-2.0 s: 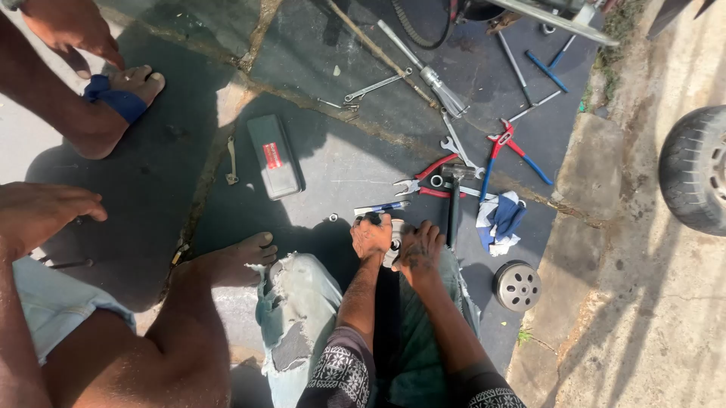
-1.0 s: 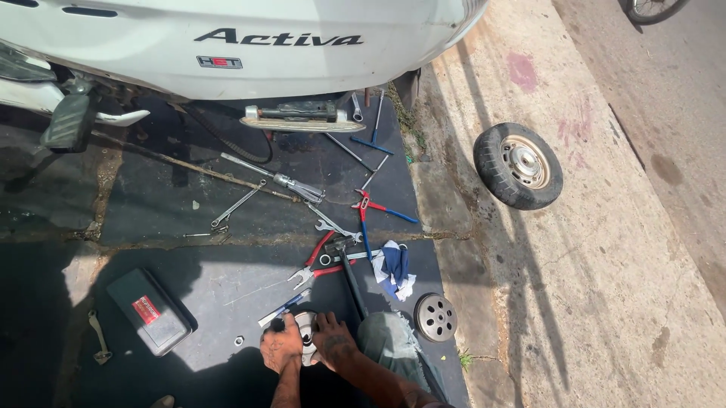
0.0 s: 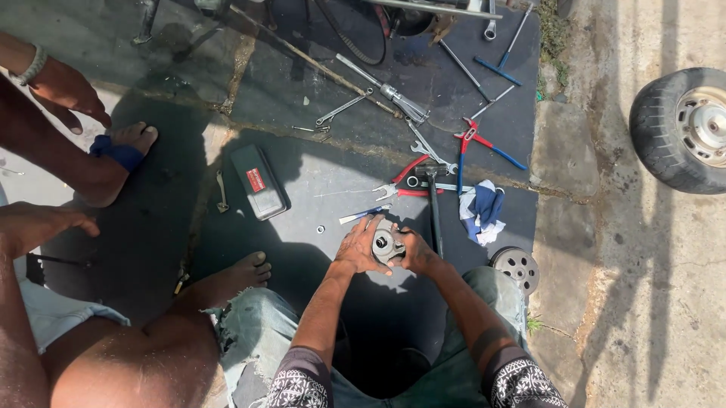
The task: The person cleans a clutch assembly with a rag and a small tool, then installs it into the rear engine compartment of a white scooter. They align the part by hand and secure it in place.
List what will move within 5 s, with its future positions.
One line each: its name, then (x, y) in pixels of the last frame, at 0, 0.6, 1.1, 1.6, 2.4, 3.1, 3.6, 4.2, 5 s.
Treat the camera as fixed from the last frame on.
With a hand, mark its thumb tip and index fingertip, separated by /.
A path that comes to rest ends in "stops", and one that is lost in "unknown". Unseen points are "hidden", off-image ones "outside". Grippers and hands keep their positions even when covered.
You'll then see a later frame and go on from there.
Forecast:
large steel hex nut: (383, 243) (381, 241) (382, 239) (381, 241) (379, 241) (378, 246) (377, 245) (422, 231) (398, 219)
left hand: (387, 279)/(381, 215) (388, 275)/(383, 213) (391, 261)/(383, 206) (386, 260)/(386, 207) (384, 262)/(384, 210) (383, 266)/(382, 215) (385, 268)/(380, 213) (378, 224)/(371, 219) (365, 215)/(353, 227)
right hand: (389, 266)/(391, 231) (392, 263)/(391, 234) (396, 257)/(393, 228) (394, 254)/(393, 239) (392, 258)/(393, 229) (391, 261)/(392, 229) (390, 263)/(388, 243) (404, 234)/(406, 226) (388, 208)/(394, 209)

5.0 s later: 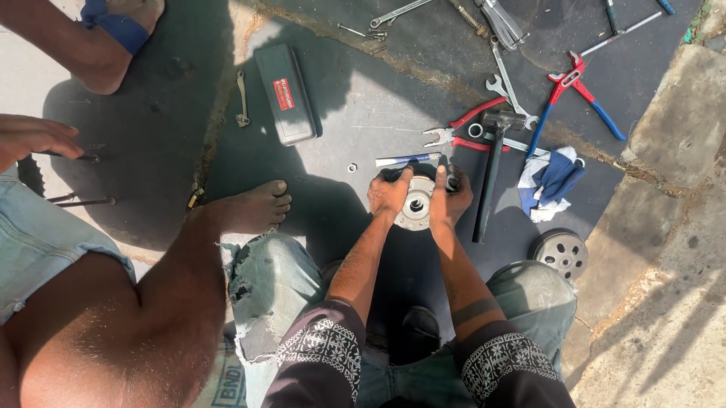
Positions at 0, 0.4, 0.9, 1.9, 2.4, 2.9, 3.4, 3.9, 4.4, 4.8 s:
round metal clutch assembly: (416, 204) (415, 191) (415, 184) (415, 185) (415, 186) (413, 186) (413, 188) (412, 191) (411, 185) (407, 183)
large steel hex nut: (451, 182) hidden hidden hidden hidden hidden hidden hidden (431, 171) (413, 190)
left hand: (412, 169)/(393, 176) (400, 163)/(384, 167) (397, 164)/(380, 166) (401, 158)/(388, 163) (402, 158)/(388, 164) (397, 160)/(385, 165) stops
right hand: (442, 168)/(449, 167) (438, 169)/(443, 167) (438, 166)/(438, 167) (441, 167)/(440, 171) (440, 166)/(438, 172) (438, 163)/(437, 170) (436, 168)/(434, 176) (436, 161)/(439, 169) (427, 170)/(433, 160) (398, 193)/(411, 174)

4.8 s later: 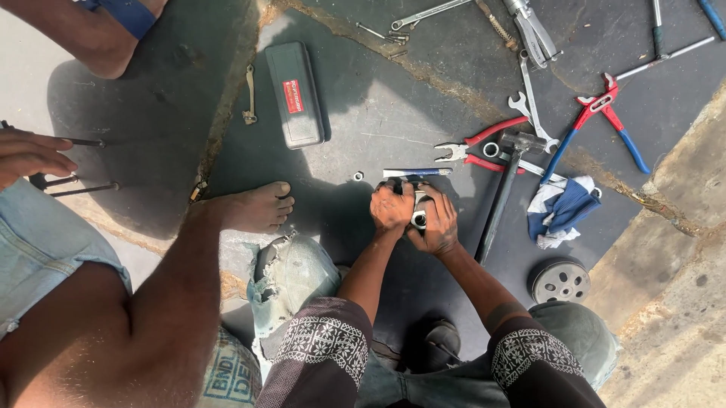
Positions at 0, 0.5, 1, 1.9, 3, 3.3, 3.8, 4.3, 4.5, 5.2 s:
round metal clutch assembly: (415, 209) (415, 210) (416, 210) (421, 207) (438, 210) (434, 212) (439, 203) (436, 201) stops
large steel hex nut: (421, 220) (419, 220) (418, 222) hidden hidden hidden (440, 201) (436, 199) (436, 199) (432, 203)
left hand: (406, 182)/(396, 186) (405, 184)/(395, 188) (405, 183)/(396, 189) (410, 182)/(398, 181) (438, 169)/(418, 177) (448, 166)/(423, 153) (424, 236)/(437, 168) (426, 232)/(432, 163) (425, 232)/(434, 164) (422, 234)/(432, 171)
right hand: (405, 221)/(420, 202) (403, 221)/(421, 203) (407, 224)/(420, 206) (428, 225)/(439, 204) (441, 205)/(451, 195) (440, 204)/(450, 196) (441, 221)/(445, 189) (441, 219)/(440, 191) (440, 218)/(439, 194) (437, 219)/(435, 198)

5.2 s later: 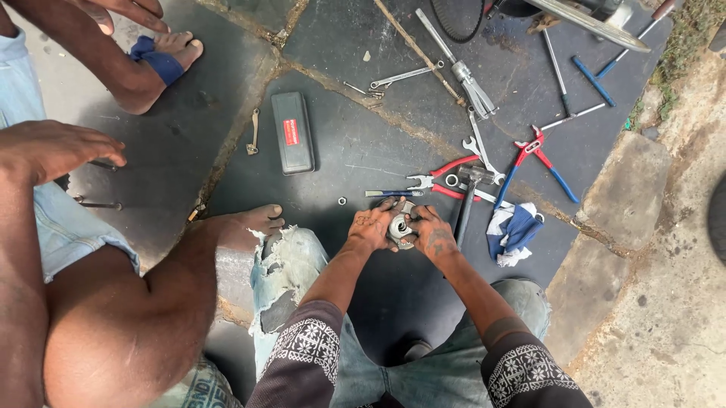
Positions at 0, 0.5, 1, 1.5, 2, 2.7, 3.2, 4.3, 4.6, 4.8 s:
round metal clutch assembly: (402, 226) (402, 225) (401, 216) (399, 211) (397, 213) (395, 211) (395, 216) (404, 209) stops
large steel hex nut: (402, 227) (402, 226) (400, 218) (396, 217) (395, 220) (393, 220) (394, 224) (408, 211) (445, 207) (431, 212)
left hand: (392, 253)/(402, 198) (402, 262)/(409, 201) (405, 249)/(407, 188) (399, 239)/(405, 186) (396, 241)/(407, 190) (397, 240)/(404, 190) (396, 243)/(404, 192) (408, 242)/(411, 182) (417, 214)/(385, 169) (371, 179)/(369, 197)
right hand: (405, 241)/(405, 223) (408, 243)/(407, 221) (404, 232)/(403, 212) (400, 231)/(400, 209) (401, 234)/(399, 213) (406, 236)/(401, 220) (406, 238)/(403, 228) (405, 225)/(415, 202) (438, 214)/(451, 206) (434, 213)/(452, 206)

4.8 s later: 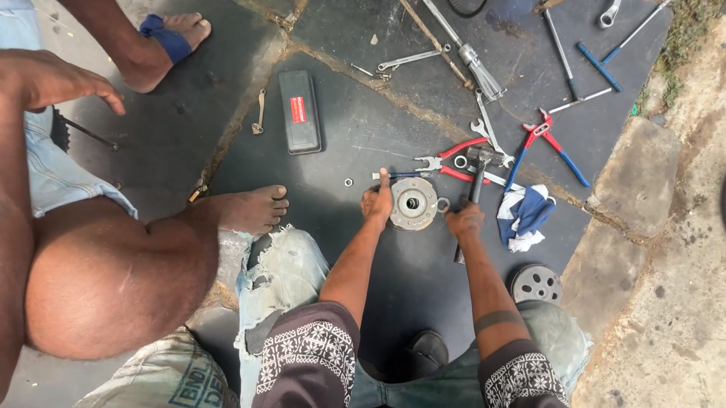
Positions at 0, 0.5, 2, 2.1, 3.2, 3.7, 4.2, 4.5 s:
round metal clutch assembly: (413, 204) (408, 200) (407, 191) (409, 189) (417, 170) (405, 179) (400, 185) (400, 174)
large steel hex nut: (442, 205) hidden hidden hidden hidden (452, 168) stops
left hand: (385, 169)/(381, 188) (391, 161)/(382, 187) (381, 164)/(374, 169) (382, 162)/(378, 165) (406, 135)/(400, 143) (404, 141)/(390, 142) (417, 156)/(405, 144) (407, 114)/(391, 133)
right hand: (446, 206)/(463, 200) (434, 172)/(434, 185) (436, 175)/(443, 187) (437, 169)/(445, 185) (454, 149)/(445, 177) (441, 168)/(427, 191) (429, 195)/(403, 213) (447, 160)/(443, 165)

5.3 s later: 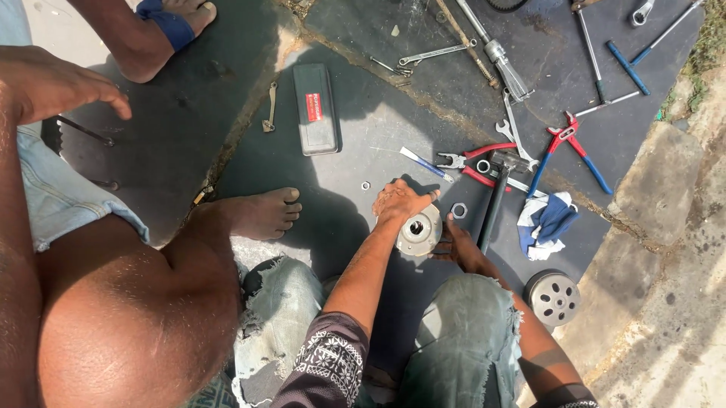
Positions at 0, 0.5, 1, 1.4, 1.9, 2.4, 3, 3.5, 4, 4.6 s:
round metal clutch assembly: (416, 229) (421, 232) (423, 229) (427, 228) (428, 223) stops
left hand: (439, 195)/(404, 189) (422, 196)/(393, 204) (420, 192)/(405, 207) (422, 191)/(408, 209) (413, 188)/(406, 199) (412, 189)/(408, 198) (413, 189)/(410, 201) (411, 193)/(410, 206) (414, 186)/(412, 194) (412, 190)/(409, 199)
right hand: (450, 213)/(429, 229) (445, 228)/(436, 237) (449, 225)/(452, 227) (451, 224)/(448, 229) (450, 222)/(445, 230) (449, 226)/(450, 230) (450, 226)/(450, 232) (449, 228)/(448, 234) (454, 235)/(452, 237) (452, 228)/(453, 234)

